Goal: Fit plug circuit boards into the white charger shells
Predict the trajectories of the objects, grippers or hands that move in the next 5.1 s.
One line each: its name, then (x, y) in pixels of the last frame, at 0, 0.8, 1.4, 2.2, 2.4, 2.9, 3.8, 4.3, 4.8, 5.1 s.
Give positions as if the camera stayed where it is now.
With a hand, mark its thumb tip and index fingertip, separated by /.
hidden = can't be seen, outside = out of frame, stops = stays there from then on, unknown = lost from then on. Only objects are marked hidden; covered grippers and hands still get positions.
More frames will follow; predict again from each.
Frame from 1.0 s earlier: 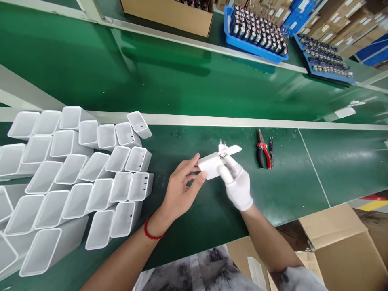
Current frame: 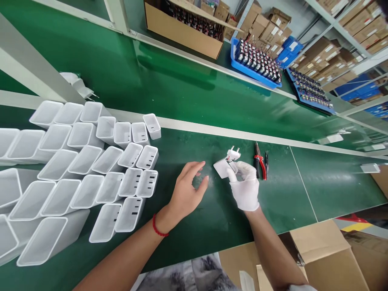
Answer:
white charger with plug cap: (224, 167) (238, 167) hidden hidden (298, 130) stops
circuit board with plug cap: (74, 83) (74, 83) (74, 83) (74, 83) (74, 83) (155, 94) hidden outside (272, 191) (260, 187)
white charger shell: (152, 125) (152, 125) (152, 125) (152, 125) (152, 125) (152, 125) hidden hidden (217, 184) (215, 184)
left hand: (205, 177)/(207, 163) (204, 177)/(208, 167) (204, 177)/(208, 168) (208, 187)/(210, 181) (210, 191)/(210, 186) (210, 191)/(208, 185) (171, 132)/(170, 120) (190, 147)/(189, 140) (217, 197)/(220, 173) (226, 198)/(218, 178)
right hand: (229, 168)/(236, 161) (245, 167)/(245, 159) unknown

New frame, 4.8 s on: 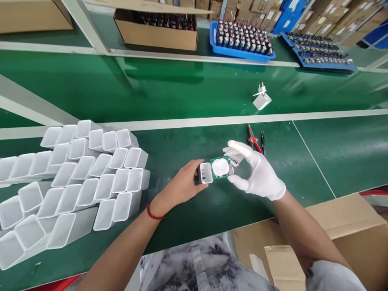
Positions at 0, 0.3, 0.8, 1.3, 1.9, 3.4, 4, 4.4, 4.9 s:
circuit board with plug cap: (221, 167) (207, 165) (201, 163) (198, 174) (198, 173) (196, 173) (196, 172) (196, 173) (192, 174)
white charger shell: (206, 173) (199, 173) (194, 169) (198, 177) (198, 178) (203, 179) stops
left hand: (206, 185)/(205, 162) (210, 184)/(199, 167) (196, 173)/(201, 158) (211, 188)/(204, 164) (211, 189)/(204, 165) (213, 188)/(205, 168) (210, 185)/(206, 168) stops
right hand: (228, 176)/(228, 142) (223, 177)/(221, 148) (229, 173)/(222, 154) (213, 182)/(204, 170) (211, 180)/(207, 172) (209, 169)/(203, 162) (206, 179)/(202, 177) (208, 179)/(204, 172) (209, 178)/(205, 173)

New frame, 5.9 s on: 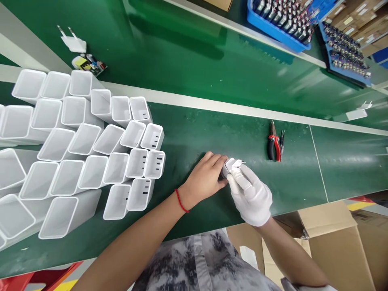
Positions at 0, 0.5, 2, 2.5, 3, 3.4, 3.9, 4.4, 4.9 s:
circuit board with plug cap: (231, 168) (230, 161) (231, 157) (233, 154) (228, 155) (232, 162) (237, 165) (237, 154) hidden
white charger shell: (229, 170) (226, 161) (228, 158) (233, 156) (227, 160) (229, 166) (234, 169) (235, 157) (229, 144)
left hand: (224, 176)/(231, 161) (225, 175)/(223, 141) (225, 171)/(226, 151) (235, 171)/(226, 148) (228, 170)/(226, 155) (226, 175)/(227, 158) (227, 177)/(235, 154) (224, 166)/(227, 141) (231, 158)/(224, 132)
right hand: (230, 174)/(231, 167) (234, 169)/(234, 159) (229, 165)/(231, 152) (240, 160)/(245, 140) (235, 171)/(235, 153) (235, 179)/(230, 156) (237, 171)/(224, 151) (228, 163)/(227, 138) (238, 128)/(223, 127)

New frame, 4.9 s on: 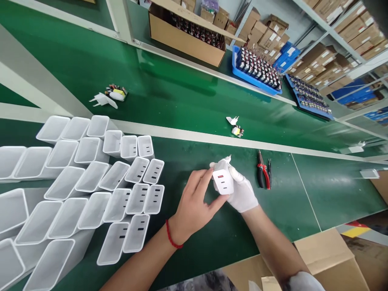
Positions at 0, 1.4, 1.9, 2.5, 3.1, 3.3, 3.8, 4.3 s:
white charger shell: (222, 179) (287, 136) stops
circuit board with plug cap: (238, 131) (261, 133) (270, 134) (259, 174) (254, 201) (255, 202) (250, 199) (242, 201)
white charger shell: (153, 171) (153, 171) (155, 170) (189, 182) (221, 193) (222, 197) stops
left hand: (225, 192)/(218, 171) (217, 194)/(220, 183) (163, 186)/(165, 169) (206, 185)/(207, 184) (217, 202)/(222, 182) (227, 212)/(220, 187) (223, 210)/(225, 180) (225, 208)/(226, 185)
right hand: (229, 165)/(217, 163) (253, 134)/(259, 134) (273, 130)/(262, 127) (273, 161)/(253, 151) (250, 214)/(255, 175) (261, 213)/(269, 170) (249, 214)/(278, 171) (233, 216)/(256, 179)

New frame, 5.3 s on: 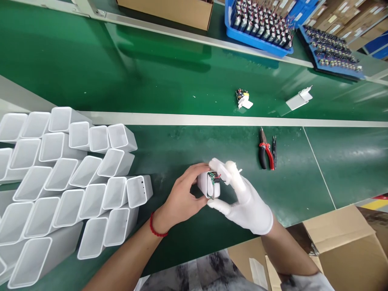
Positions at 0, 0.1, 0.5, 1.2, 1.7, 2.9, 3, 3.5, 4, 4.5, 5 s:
circuit board with plug cap: (212, 184) (208, 182) (198, 173) (192, 171) (198, 174) (217, 193) (216, 195) (205, 176) (208, 176) (211, 176) (204, 174)
white charger shell: (208, 185) (206, 183) (197, 174) (190, 173) (197, 176) (210, 191) (214, 196) (205, 178) (208, 180) (211, 179) (204, 176)
circuit board with plug cap: (242, 97) (242, 97) (242, 97) (234, 119) (219, 158) stops
left hand: (213, 194)/(213, 170) (215, 194)/(210, 168) (206, 184)/(200, 157) (192, 174)/(195, 156) (199, 180)/(199, 159) (215, 207)/(221, 182) (214, 209)/(222, 183) (205, 180)/(203, 160) (206, 182)/(204, 161) (206, 179)/(202, 160) (198, 174)/(196, 158)
right hand: (212, 206)/(228, 165) (218, 204)/(235, 153) (255, 107)/(271, 97) (246, 128)/(247, 117) (225, 186)/(222, 171) (209, 199)/(204, 176) (212, 197)/(206, 176) (248, 200)/(231, 154) (209, 182)/(206, 157) (214, 178)/(209, 156) (230, 193)/(214, 154)

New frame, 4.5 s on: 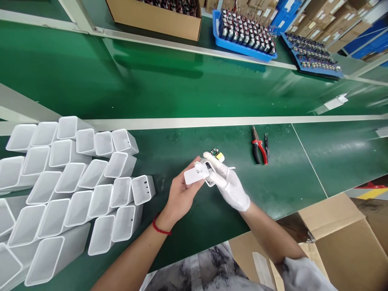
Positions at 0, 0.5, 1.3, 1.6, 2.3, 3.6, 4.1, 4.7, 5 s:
white charger shell: (208, 174) (202, 170) (217, 100) (217, 101) (238, 100) stops
circuit board with plug cap: (217, 156) (217, 156) (217, 156) (217, 156) (228, 163) (214, 177) (208, 179) stops
white charger shell: (143, 189) (143, 189) (143, 189) (142, 187) (194, 175) (200, 179) (199, 182) stops
left hand: (204, 174)/(199, 158) (196, 170)/(194, 156) (195, 187)/(199, 172) (138, 202)/(142, 195) (204, 187)/(200, 161) (205, 190)/(200, 162) (211, 191)/(205, 167) (210, 188)/(205, 167) (209, 188)/(206, 167)
right hand: (210, 172)/(205, 154) (224, 182)/(209, 151) (217, 100)/(220, 86) (216, 105)/(226, 90) (234, 177)/(221, 152) (218, 193)/(220, 162) (213, 196)/(217, 164) (215, 204)/(216, 170) (213, 201)/(215, 171)

